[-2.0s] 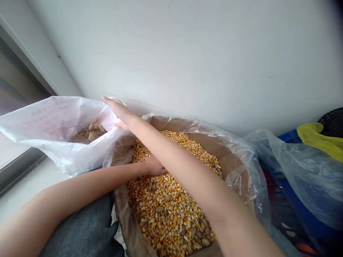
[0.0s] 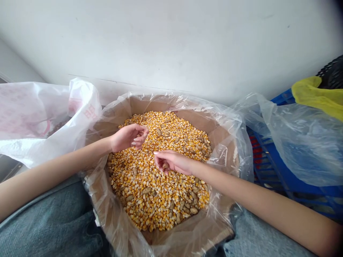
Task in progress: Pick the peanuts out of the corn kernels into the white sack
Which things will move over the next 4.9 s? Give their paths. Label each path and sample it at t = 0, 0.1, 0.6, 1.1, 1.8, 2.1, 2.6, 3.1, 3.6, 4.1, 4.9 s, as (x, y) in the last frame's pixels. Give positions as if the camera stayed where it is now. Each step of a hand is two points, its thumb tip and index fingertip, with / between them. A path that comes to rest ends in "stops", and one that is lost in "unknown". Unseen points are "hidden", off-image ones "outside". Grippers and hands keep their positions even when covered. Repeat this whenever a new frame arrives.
handful of peanuts in the shell: (165, 166) (163, 167) (157, 177) (152, 186) (169, 150) (178, 143) (172, 132) (177, 136) (178, 135) (181, 138) (173, 139)
handful of peanuts in the shell: hidden hidden hidden (143, 160) (140, 144) (138, 143) (156, 132) (145, 132) (139, 130) (140, 133) (142, 135)
left hand: (145, 130)/(144, 136) (151, 145)/(146, 151) (145, 174)/(133, 171) (147, 169)/(145, 171) (149, 141)/(153, 141) (149, 137)/(152, 139) (157, 134)/(159, 130) (153, 130)/(151, 132) (143, 122)/(146, 126) (145, 125)/(143, 128) (147, 128)/(146, 130)
right hand: (155, 155)/(158, 164) (151, 168)/(157, 172) (154, 194)/(150, 191) (145, 197)/(144, 192) (164, 139)/(169, 150) (172, 133)/(170, 135) (166, 132)/(168, 133) (168, 128)/(169, 131) (172, 130)/(171, 127) (174, 125)/(176, 135) (166, 140)/(168, 139)

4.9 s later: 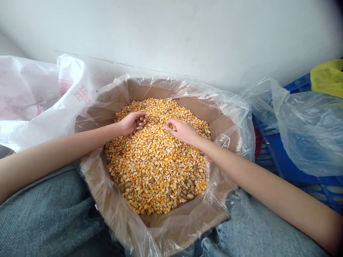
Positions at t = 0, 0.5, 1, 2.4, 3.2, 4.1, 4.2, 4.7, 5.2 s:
handful of peanuts in the shell: (173, 127) (182, 121) (184, 123) (176, 118) (181, 125) (177, 128) (177, 129) (177, 124) (188, 116)
handful of peanuts in the shell: (140, 122) (141, 122) (141, 123) (148, 117) (138, 116) hidden hidden hidden (153, 137)
left hand: (146, 115)/(145, 117) (147, 115)/(145, 119) (147, 117)/(146, 120) (155, 119)/(154, 120) (144, 104)/(146, 109) (161, 165)/(160, 169) (157, 169)/(154, 171) (160, 169)/(157, 169) (162, 130)/(159, 136)
right hand: (166, 128)/(168, 127) (177, 113)/(179, 122) (178, 114)/(180, 122) (169, 117)/(169, 117) (172, 118)/(170, 119) (173, 133)/(171, 130) (173, 133)/(171, 130) (171, 129)/(171, 128) (185, 104)/(178, 112)

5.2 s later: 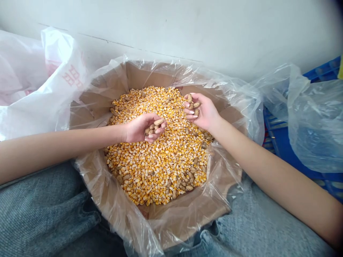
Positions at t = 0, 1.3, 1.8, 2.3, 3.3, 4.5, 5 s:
handful of peanuts in the shell: (193, 106) hidden (201, 126) (203, 106) (195, 114) hidden (202, 106)
handful of peanuts in the shell: (154, 128) hidden (163, 151) (160, 134) (147, 116) hidden (123, 100)
left hand: (163, 120)/(160, 127) (156, 175)/(153, 178) (172, 163)/(171, 163) (170, 126)/(169, 131) (159, 104)/(160, 111) (130, 105)/(126, 106) (133, 87)/(129, 98)
right hand: (190, 92)/(182, 101) (185, 130)/(196, 132) (184, 123)/(190, 126) (199, 97)/(196, 104) (189, 119)/(189, 117) (187, 117)/(189, 118) (197, 95)/(196, 106)

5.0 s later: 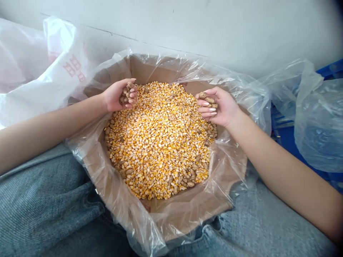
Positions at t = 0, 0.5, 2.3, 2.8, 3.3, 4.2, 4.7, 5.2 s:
handful of peanuts in the shell: (207, 101) (214, 100) hidden hidden hidden (111, 44) hidden hidden
right hand: (203, 91)/(202, 102) (209, 84)/(207, 98) (197, 133)/(199, 133) (195, 130)/(198, 131) (190, 124)/(193, 128) (96, 34)/(99, 38) (140, 70)/(136, 80) unknown

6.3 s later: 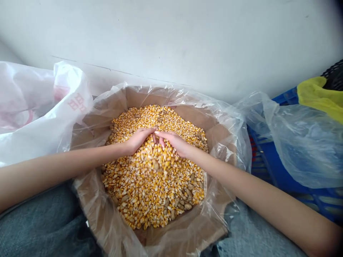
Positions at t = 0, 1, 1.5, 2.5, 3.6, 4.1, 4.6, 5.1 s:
small bunch of peanuts: hidden hidden hidden hidden hidden hidden (171, 136) (171, 158)
small bunch of peanuts: hidden hidden hidden hidden hidden hidden (135, 127) (155, 164)
left hand: (156, 128)/(157, 140) (151, 128)/(157, 132) (142, 116)/(142, 114) (132, 121)/(133, 123) (137, 130)/(137, 133) (137, 128)/(135, 131) (138, 121)/(145, 124) (158, 174)/(158, 164)
right hand: (157, 132)/(162, 146) (166, 129)/(159, 134) (163, 129)/(159, 125) (172, 126)/(167, 128) (135, 134)/(137, 129) (142, 136)/(141, 132) (166, 128)/(168, 136) (165, 173)/(173, 165)

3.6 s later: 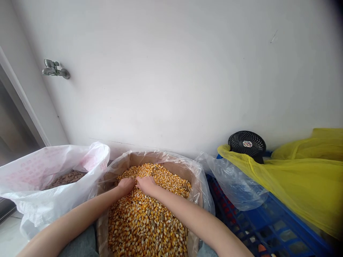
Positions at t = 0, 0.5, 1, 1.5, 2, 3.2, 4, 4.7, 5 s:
small bunch of peanuts: hidden hidden (161, 184) (163, 205) (166, 207) (153, 221) (165, 193) (170, 188) hidden
small bunch of peanuts: hidden hidden (137, 179) (150, 209) (149, 196) hidden (151, 216) hidden hidden
left hand: (138, 183)/(137, 187) (138, 182)/(136, 184) (140, 175)/(144, 177) (153, 217)/(153, 211) (154, 197)/(150, 201) (152, 252)/(152, 249) (157, 216)/(156, 221) unknown
right hand: (136, 186)/(138, 182) (141, 189)/(141, 185) (157, 179)/(159, 185) (159, 219)/(166, 213) (164, 220)/(165, 218) (158, 229)/(153, 220) (157, 186)/(160, 190) (164, 177)/(166, 186) (181, 187)/(179, 187)

